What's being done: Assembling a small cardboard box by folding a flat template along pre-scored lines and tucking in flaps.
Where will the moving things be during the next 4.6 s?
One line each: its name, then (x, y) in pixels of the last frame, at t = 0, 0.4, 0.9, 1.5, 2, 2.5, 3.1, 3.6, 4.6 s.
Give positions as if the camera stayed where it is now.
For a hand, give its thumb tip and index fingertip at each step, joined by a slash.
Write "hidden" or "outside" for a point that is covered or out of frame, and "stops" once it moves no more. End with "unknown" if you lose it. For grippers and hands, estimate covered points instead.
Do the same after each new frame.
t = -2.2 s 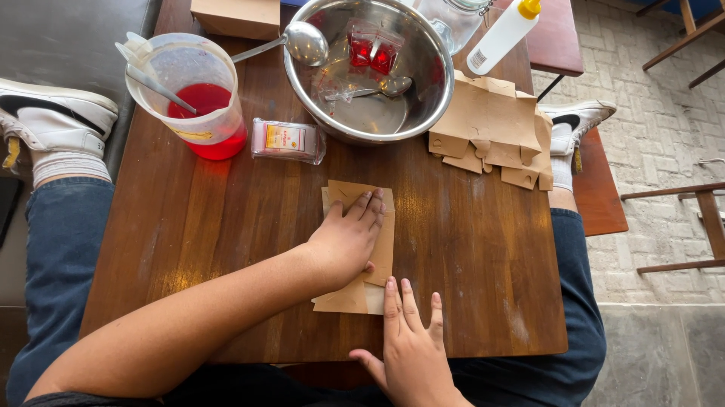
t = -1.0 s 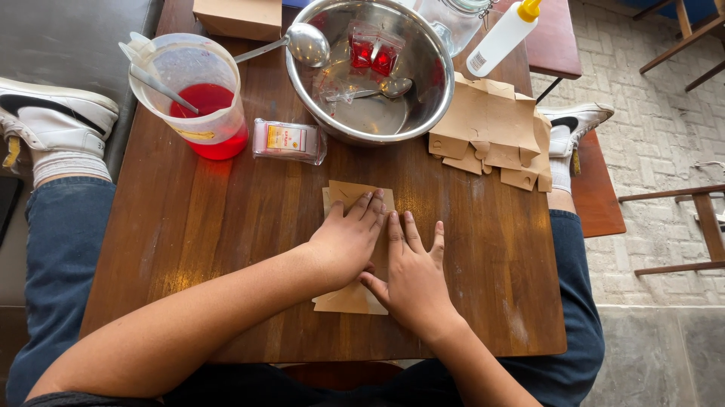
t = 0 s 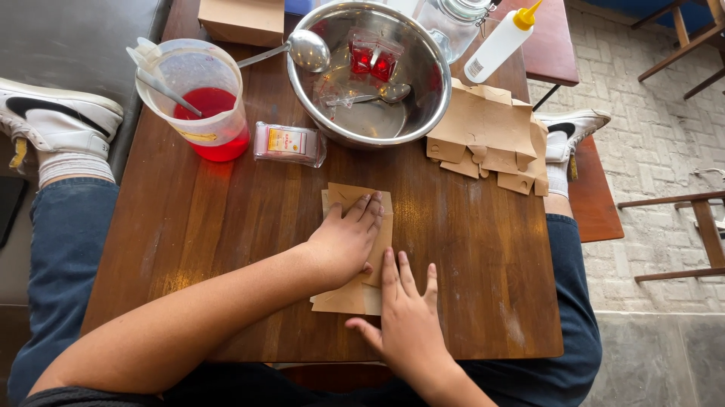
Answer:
brown cardboard box template: (356, 250) (357, 249) (354, 251) (354, 250) (356, 248) (355, 249) (354, 249) (390, 255) (369, 240)
left hand: (371, 269)/(381, 208) (372, 269)/(381, 209) (374, 271)/(385, 211) (368, 274)/(379, 209) (363, 268)/(373, 209) (365, 271)/(373, 204) (362, 198)/(355, 189) (355, 190)/(364, 173) (396, 281)/(406, 215)
right hand: (344, 320)/(387, 254) (345, 324)/(387, 262) (358, 273)/(392, 219) (349, 338)/(386, 273) (357, 266)/(391, 213) (346, 336)/(382, 266) (361, 328)/(373, 288) (425, 318)/(437, 286) (432, 254)/(446, 228)

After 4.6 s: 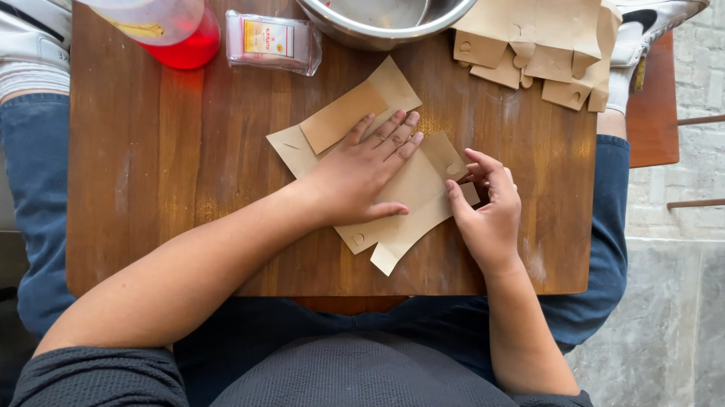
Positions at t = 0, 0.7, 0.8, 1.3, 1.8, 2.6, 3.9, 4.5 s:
left hand: (404, 215)/(420, 136) (397, 214)/(411, 158) (397, 213)/(411, 155) (398, 211)/(406, 154) stops
right hand: (449, 184)/(469, 153) (437, 196)/(437, 180) (440, 196)/(439, 181) (438, 200)/(436, 173) (419, 181)/(415, 146) (447, 214)/(440, 180) (433, 215)/(432, 169) (432, 208)/(430, 168)

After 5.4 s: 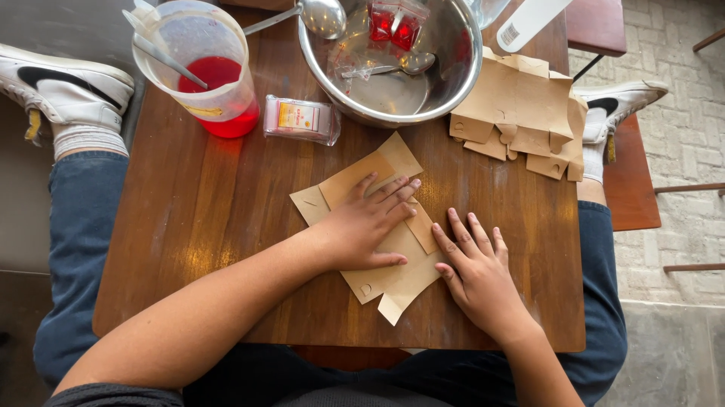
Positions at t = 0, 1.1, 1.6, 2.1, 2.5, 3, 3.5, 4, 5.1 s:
right hand: (435, 266)/(431, 226) (423, 247)/(421, 211) (444, 278)/(440, 242) (418, 246)/(418, 212) (433, 259)/(429, 224) (432, 262)/(432, 233) (415, 242)/(416, 210) (445, 275)/(440, 243) (438, 263)/(432, 231)

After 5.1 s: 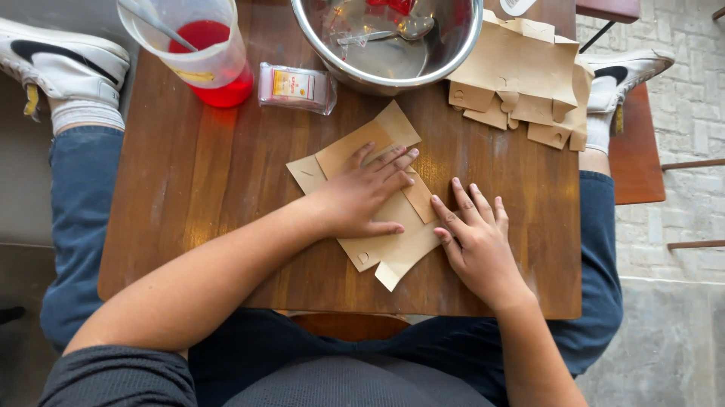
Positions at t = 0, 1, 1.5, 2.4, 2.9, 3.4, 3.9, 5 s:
brown cardboard box template: (377, 197) (379, 198) (379, 197) (377, 196) (377, 199) (377, 199) (377, 201) (384, 211)
left hand: (404, 232)/(406, 185) (404, 230)/(405, 188) (400, 233)/(410, 181) (395, 220)/(413, 170) (372, 190)/(397, 184) (335, 286)/(395, 200) (354, 255)/(383, 215) (397, 199)/(394, 185)
right hand: (437, 230)/(431, 198) (445, 224)/(438, 206) (431, 210)/(422, 185) (447, 240)/(441, 212) (419, 205)/(417, 181) (443, 237)/(435, 208) (447, 237)/(439, 213) (469, 242)/(485, 211)

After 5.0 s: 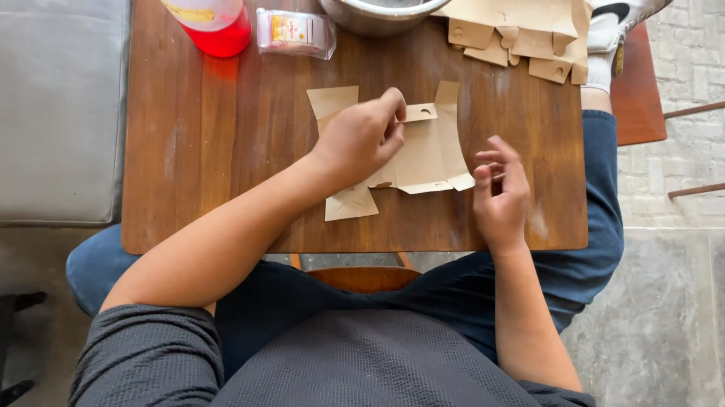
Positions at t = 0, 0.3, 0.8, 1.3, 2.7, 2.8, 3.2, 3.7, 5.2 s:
brown cardboard box template: (391, 148) (386, 160) (416, 215) (410, 198) (396, 196) (396, 194) (391, 187) stops
left hand: (402, 134)/(398, 120) (392, 127)/(383, 114) (409, 153)/(410, 119) (397, 132)/(396, 110) (412, 200)/(424, 159) (411, 187)/(425, 150) (404, 179)/(411, 149) (404, 189)/(411, 132) (411, 203)/(419, 121)
right hand: (478, 168)/(490, 138) (452, 185)/(445, 182) (469, 174)/(480, 149) (440, 185)/(473, 164) (429, 183)/(463, 159) (431, 183)/(459, 155) (421, 209)/(430, 176) (417, 202)/(422, 162) (453, 184)/(425, 154)

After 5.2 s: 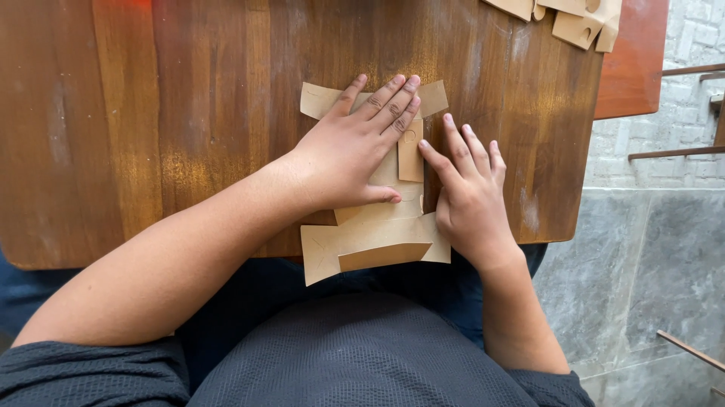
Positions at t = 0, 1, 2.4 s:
right hand: (451, 183)/(422, 144) (434, 200)/(421, 168) (432, 183)/(418, 152)

